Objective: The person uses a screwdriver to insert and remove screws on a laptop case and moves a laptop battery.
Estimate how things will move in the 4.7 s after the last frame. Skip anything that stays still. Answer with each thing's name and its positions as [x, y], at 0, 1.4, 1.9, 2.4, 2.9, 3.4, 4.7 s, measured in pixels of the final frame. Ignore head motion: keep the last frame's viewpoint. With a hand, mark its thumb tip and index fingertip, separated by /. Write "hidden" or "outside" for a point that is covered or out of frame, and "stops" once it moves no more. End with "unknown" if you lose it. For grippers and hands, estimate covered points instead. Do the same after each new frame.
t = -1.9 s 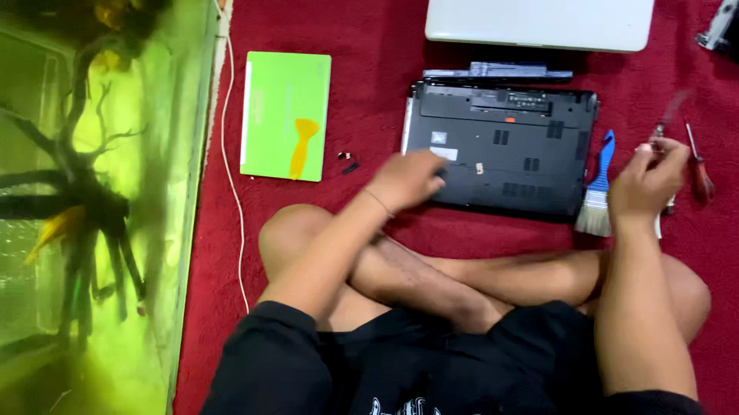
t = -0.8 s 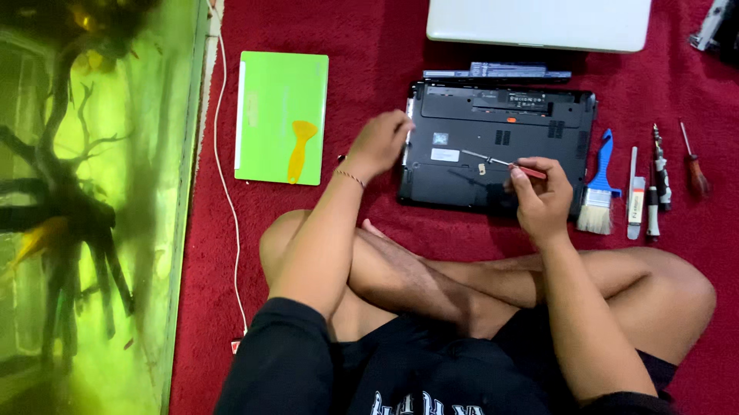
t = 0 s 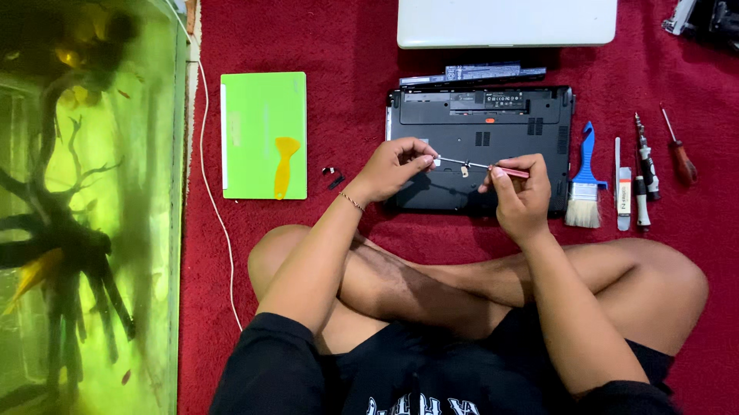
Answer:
thin precision screwdriver with slim red handle: [487, 167] [424, 168] [407, 168] [397, 152] [391, 158] stops
left hand: [430, 158]/[435, 155] [389, 169]/[385, 170] [388, 171]/[383, 170] [405, 167]/[410, 125] [399, 171]/[403, 167] stops
right hand: [497, 167]/[503, 164] [425, 169]/[428, 164] [410, 172]/[419, 165] [396, 155]/[415, 150] [386, 160]/[413, 149] [397, 171]/[403, 155] [395, 166]/[404, 157]

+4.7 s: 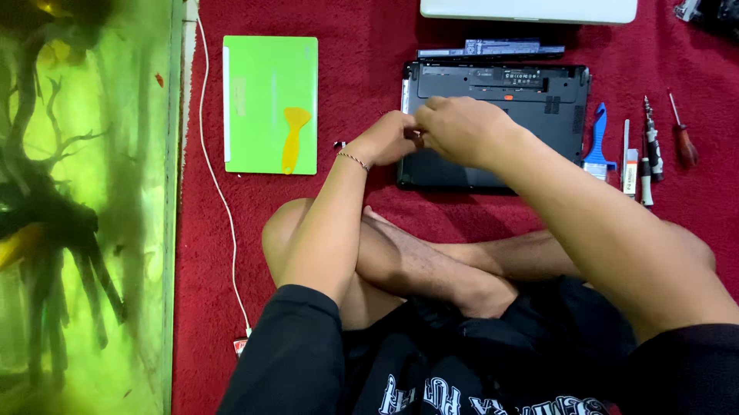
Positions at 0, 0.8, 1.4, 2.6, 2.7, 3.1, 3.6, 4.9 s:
thin precision screwdriver with slim red handle: [418, 131] [419, 133] [413, 130] [462, 156] [479, 166] [534, 148] [519, 138] [521, 147]
left hand: [421, 146]/[425, 143] [421, 150]/[415, 147] [423, 146]/[418, 146] [381, 118]/[381, 117] [379, 118]/[379, 117] [439, 117]/[439, 107] [460, 138]/[463, 121] [463, 148]/[467, 131]
right hand: [426, 136]/[433, 128] [435, 131]/[443, 126] [414, 143]/[424, 121] [461, 160]/[472, 155] [481, 174]/[487, 168] [544, 157]/[550, 142] [531, 142]/[537, 135] [534, 150]/[538, 143]

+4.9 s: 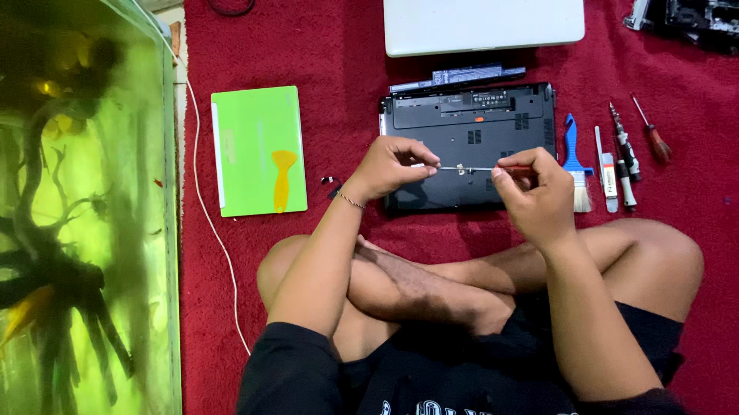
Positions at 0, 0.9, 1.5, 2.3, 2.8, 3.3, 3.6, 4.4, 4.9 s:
thin precision screwdriver with slim red handle: [487, 169] [505, 168] [485, 169] [473, 164] [470, 146] [468, 146] [465, 144] [469, 152] [473, 146]
left hand: [435, 175]/[436, 160] [446, 198]/[453, 164] [447, 216]/[455, 178] [450, 198]/[453, 166] [469, 161]/[476, 114] [475, 164]/[478, 109] [476, 162]/[479, 113] [479, 164]/[476, 115] [475, 173]/[481, 114]
right hand: [500, 171]/[502, 164] [505, 170]/[510, 164] [489, 170]/[494, 168] [477, 160]/[494, 162] [470, 153]/[483, 143] [472, 155]/[474, 143] [465, 156]/[482, 143] [476, 162]/[479, 142] [482, 166]/[484, 146]

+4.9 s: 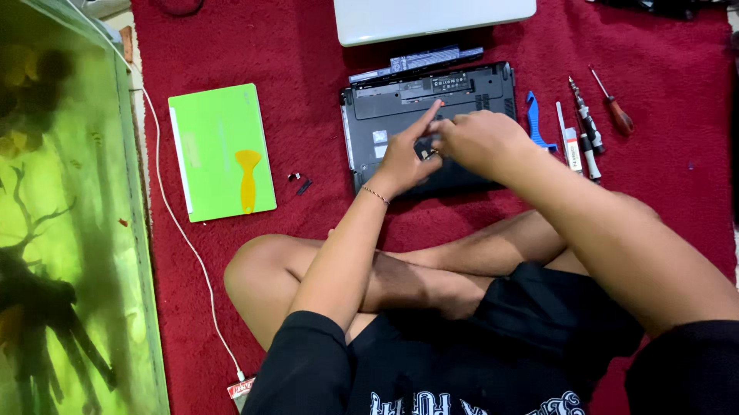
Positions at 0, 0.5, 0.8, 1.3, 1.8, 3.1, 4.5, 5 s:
thin precision screwdriver with slim red handle: [435, 134] [434, 144] [434, 136] [435, 150] [430, 154] [488, 169] [509, 143] [495, 147]
left hand: [441, 161]/[439, 101] [447, 161]/[452, 128] [435, 150]/[442, 134] [419, 180]/[425, 137] [317, 138]/[320, 131] [431, 171]/[427, 157] [465, 181]/[466, 156] [464, 177]/[465, 153]
right hand: [446, 153]/[446, 132] [450, 142]/[460, 139] [444, 142]/[438, 127] [440, 146]/[444, 139] [434, 154]/[442, 141] [493, 168]/[502, 160] [511, 145]/[520, 138] [499, 148]/[512, 142]

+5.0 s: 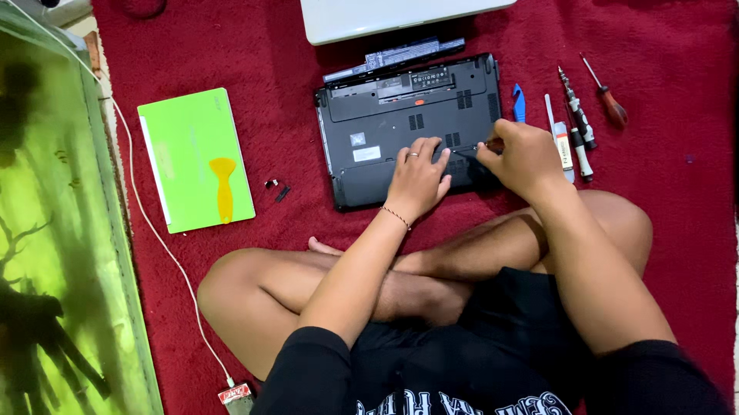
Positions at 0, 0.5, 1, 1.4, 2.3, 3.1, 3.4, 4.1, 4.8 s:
thin precision screwdriver with slim red handle: [477, 148] [475, 148] [475, 148] [475, 149] [462, 140] [462, 127] [461, 128] [467, 126] [467, 122]
left hand: [447, 179]/[447, 154] [447, 179]/[448, 155] [448, 179]/[451, 155] [448, 180]/[448, 151] [463, 170]/[457, 121] [482, 154]/[471, 77] [468, 144]/[466, 79] [481, 142]/[472, 79] [460, 141]/[461, 82]
right hand: [481, 149]/[494, 143] [479, 150]/[492, 146] [478, 150]/[493, 147] [478, 152]/[491, 148] [467, 142]/[491, 143] [470, 137]/[478, 129] [470, 138]/[472, 125] [467, 137]/[472, 113] [462, 130]/[486, 116]

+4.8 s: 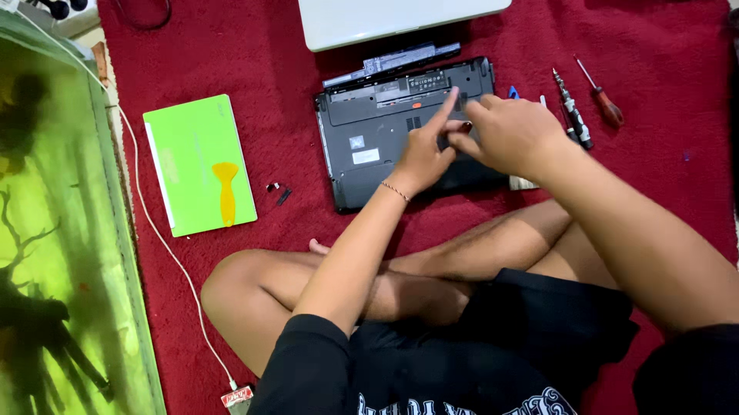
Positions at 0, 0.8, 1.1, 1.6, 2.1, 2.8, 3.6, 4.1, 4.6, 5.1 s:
thin precision screwdriver with slim red handle: [462, 127] [458, 138] [458, 144] [465, 156] [451, 176] [433, 185] [436, 188] [437, 191] [451, 186] [449, 192]
left hand: [456, 145]/[454, 89] [457, 153]/[464, 99] [411, 139]/[418, 103] [314, 154]/[314, 141] [311, 150]/[311, 146] [367, 177]/[370, 172] [368, 182]/[372, 175] [375, 186]/[378, 178] [373, 181]/[374, 168] [393, 194]/[396, 185]
right hand: [457, 135]/[481, 121] [464, 136]/[472, 127] [469, 145]/[473, 142] [472, 161]/[483, 154] [458, 178]/[459, 170] [442, 183]/[442, 178] [445, 184]/[446, 181] [446, 190]/[451, 188] [465, 186]/[470, 180] [460, 193]/[462, 189]

